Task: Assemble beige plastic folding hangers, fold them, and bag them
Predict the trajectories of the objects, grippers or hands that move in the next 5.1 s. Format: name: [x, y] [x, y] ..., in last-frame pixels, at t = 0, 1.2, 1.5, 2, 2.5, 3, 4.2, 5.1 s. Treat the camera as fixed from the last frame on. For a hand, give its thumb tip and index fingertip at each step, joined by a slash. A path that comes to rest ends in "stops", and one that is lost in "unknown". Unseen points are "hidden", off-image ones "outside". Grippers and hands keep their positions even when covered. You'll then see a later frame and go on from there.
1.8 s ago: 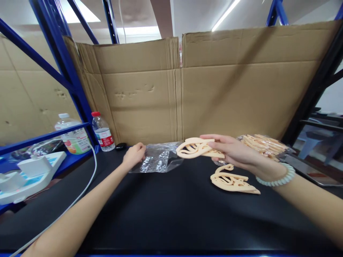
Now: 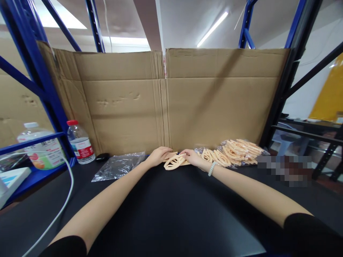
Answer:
beige folding hanger: [175, 163] [181, 168] [183, 191] [177, 183] [181, 194] [181, 209] [180, 215] [176, 199]
left hand: [172, 156]/[173, 153] [180, 177]/[177, 163] [182, 189]/[179, 188] [171, 173]/[169, 169] [181, 180]/[186, 185] [187, 197]/[187, 208] [188, 197]/[185, 212] [180, 178]/[184, 176]
right hand: [180, 155]/[179, 154] [196, 168]/[193, 160] [189, 190]/[191, 189] [198, 174]/[203, 176] [196, 183]/[196, 181] [197, 193]/[193, 199] [202, 207]/[202, 216] [185, 211]/[181, 207]

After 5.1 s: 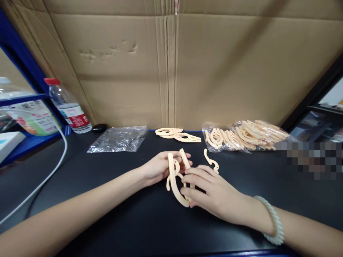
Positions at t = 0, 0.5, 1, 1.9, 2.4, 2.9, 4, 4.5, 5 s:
beige folding hanger: [178, 181] [182, 175] [172, 159] [172, 158] [173, 160] [182, 171] [180, 179] [173, 182] [162, 173]
curved beige hanger arm: hidden hidden [214, 166] [202, 163] [201, 159] stops
beige hanger end clip: hidden hidden hidden hidden hidden hidden hidden [206, 177] [214, 158]
left hand: [184, 159]/[189, 156] [191, 167]/[189, 170] [178, 151]/[179, 160] [175, 150]/[177, 156] [177, 151]/[178, 152] [189, 166]/[188, 162] [182, 172]/[181, 175] [181, 167]/[177, 176] [175, 152]/[173, 162]
right hand: [189, 196]/[184, 191] [196, 189]/[198, 187] [204, 183]/[201, 190] [212, 171]/[211, 168] [205, 178]/[199, 174] [199, 188]/[185, 181] [197, 170]/[195, 180] [204, 176]/[203, 184] [219, 160]/[211, 163]

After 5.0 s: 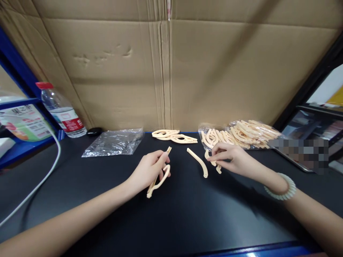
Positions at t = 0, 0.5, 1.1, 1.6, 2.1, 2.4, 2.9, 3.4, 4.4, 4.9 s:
beige folding hanger: [159, 175] [174, 173] [179, 174] [170, 170] [168, 164] [170, 171] [166, 154] stops
beige folding hanger: [183, 139] [183, 139] [183, 139] [183, 139] [183, 139] [183, 139] [188, 140] [200, 157] [196, 175] [187, 189]
beige hanger hook: hidden hidden hidden [202, 165] [189, 161] stops
left hand: [171, 153]/[169, 164] [173, 154]/[169, 162] [190, 188]/[192, 181] [187, 185]/[185, 191] [173, 176]/[180, 182] [172, 164]/[177, 164] [180, 145]/[190, 137] [190, 161]/[201, 149] [185, 164]/[189, 171] [193, 176]/[192, 180]
right hand: [214, 160]/[207, 163] [203, 187]/[191, 174] [194, 194]/[199, 191] [196, 175]/[195, 174] [198, 175]/[189, 162] [201, 175]/[198, 172] [207, 155]/[205, 157] [206, 153]/[199, 146] [207, 160]/[212, 159] [200, 173]/[198, 172]

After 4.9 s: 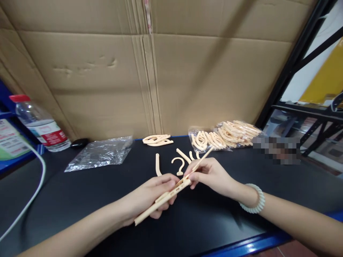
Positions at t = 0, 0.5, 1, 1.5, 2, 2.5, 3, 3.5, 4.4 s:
beige folding hanger: [170, 193] [165, 221] [147, 192] [162, 188] [165, 185] [162, 184] [153, 179] [154, 179] [163, 187]
beige hanger end clip: hidden hidden [201, 154] [197, 158] [191, 164] stops
curved beige hanger arm: hidden hidden hidden hidden hidden [196, 171] [190, 169] [181, 158] [181, 160]
left hand: [178, 180]/[179, 184] [180, 198]/[170, 219] [170, 174]/[176, 176] [167, 171]/[172, 162] [167, 167]/[176, 171] [168, 171]/[172, 188] [160, 166]/[162, 185] [161, 167]/[161, 183] [172, 181]/[173, 168]
right hand: [185, 176]/[184, 175] [189, 205]/[188, 211] [202, 158]/[197, 153] [187, 187]/[178, 175] [182, 192]/[182, 195] [184, 187]/[188, 193] [191, 173]/[186, 176] [188, 172]/[182, 176] [181, 187]/[170, 172]

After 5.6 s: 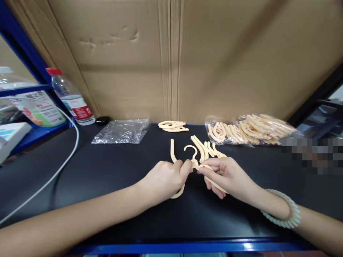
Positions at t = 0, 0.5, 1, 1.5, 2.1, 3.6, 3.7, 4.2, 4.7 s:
beige folding hanger: [173, 151] [173, 151] [173, 151] [173, 151] [173, 151] [173, 151] [173, 151] [169, 145] [173, 145]
beige folding hanger: [183, 175] [176, 182] [175, 165] [190, 160] [191, 166] [173, 152] [173, 154] [172, 149] [177, 146]
beige hanger end clip: [211, 149] [211, 149] [211, 149] [211, 149] [211, 149] [211, 149] [211, 149] [211, 149] [224, 152]
beige hanger end clip: [207, 149] [207, 149] [207, 149] [207, 149] [207, 149] [207, 149] [207, 149] [207, 149] [218, 147]
beige hanger end clip: [218, 151] [218, 151] [218, 151] [218, 151] [218, 151] [218, 151] [218, 151] [218, 151] [232, 155]
beige hanger end clip: hidden [206, 177] [215, 147] [216, 148] [216, 148] [216, 148] [216, 148] [216, 148] [221, 150]
beige hanger hook: hidden hidden hidden hidden hidden [200, 156] [193, 155] [186, 145] [186, 145]
left hand: [183, 170]/[186, 171] [185, 164]/[185, 172] [180, 144]/[177, 151] [181, 146]/[177, 151] [195, 187]/[196, 180] [172, 163]/[177, 164] [174, 165]/[180, 160] [178, 166]/[181, 163] [178, 161]/[178, 160]
right hand: [197, 169]/[206, 183] [204, 175]/[201, 181] [223, 147]/[213, 149] [209, 178]/[196, 166] [205, 188]/[200, 183] [198, 162]/[192, 159] [193, 161]/[188, 159] [213, 167]/[204, 148] [217, 160]/[212, 150]

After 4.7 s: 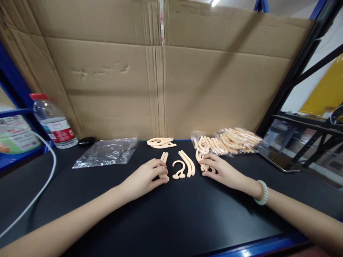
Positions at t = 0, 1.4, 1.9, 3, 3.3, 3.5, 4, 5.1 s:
beige folding hanger: [162, 163] [161, 161] [163, 159] [162, 172] stops
beige folding hanger: [160, 141] [160, 141] [160, 141] [163, 140] [177, 151] [183, 177] [171, 172] [175, 204]
beige hanger end clip: [208, 166] [205, 167] [205, 164] [201, 157] stops
beige hanger end clip: [202, 161] [198, 164] [197, 161] [195, 157] stops
beige hanger end clip: [213, 168] [212, 171] [211, 166] [206, 159] stops
beige hanger end clip: [205, 163] [202, 166] [201, 163] [198, 156] stops
left hand: [168, 179]/[168, 178] [167, 177]/[168, 173] [167, 176]/[168, 173] [161, 143]/[163, 137] [172, 159]/[175, 143] [178, 185]/[181, 161] [161, 160]/[164, 166] [182, 189]/[183, 201]
right hand: [204, 173]/[198, 164] [190, 171]/[186, 162] [200, 173]/[196, 166] [199, 151]/[196, 155] [195, 156]/[191, 156] [189, 172]/[190, 177] [191, 173]/[192, 177] [191, 186]/[188, 190]

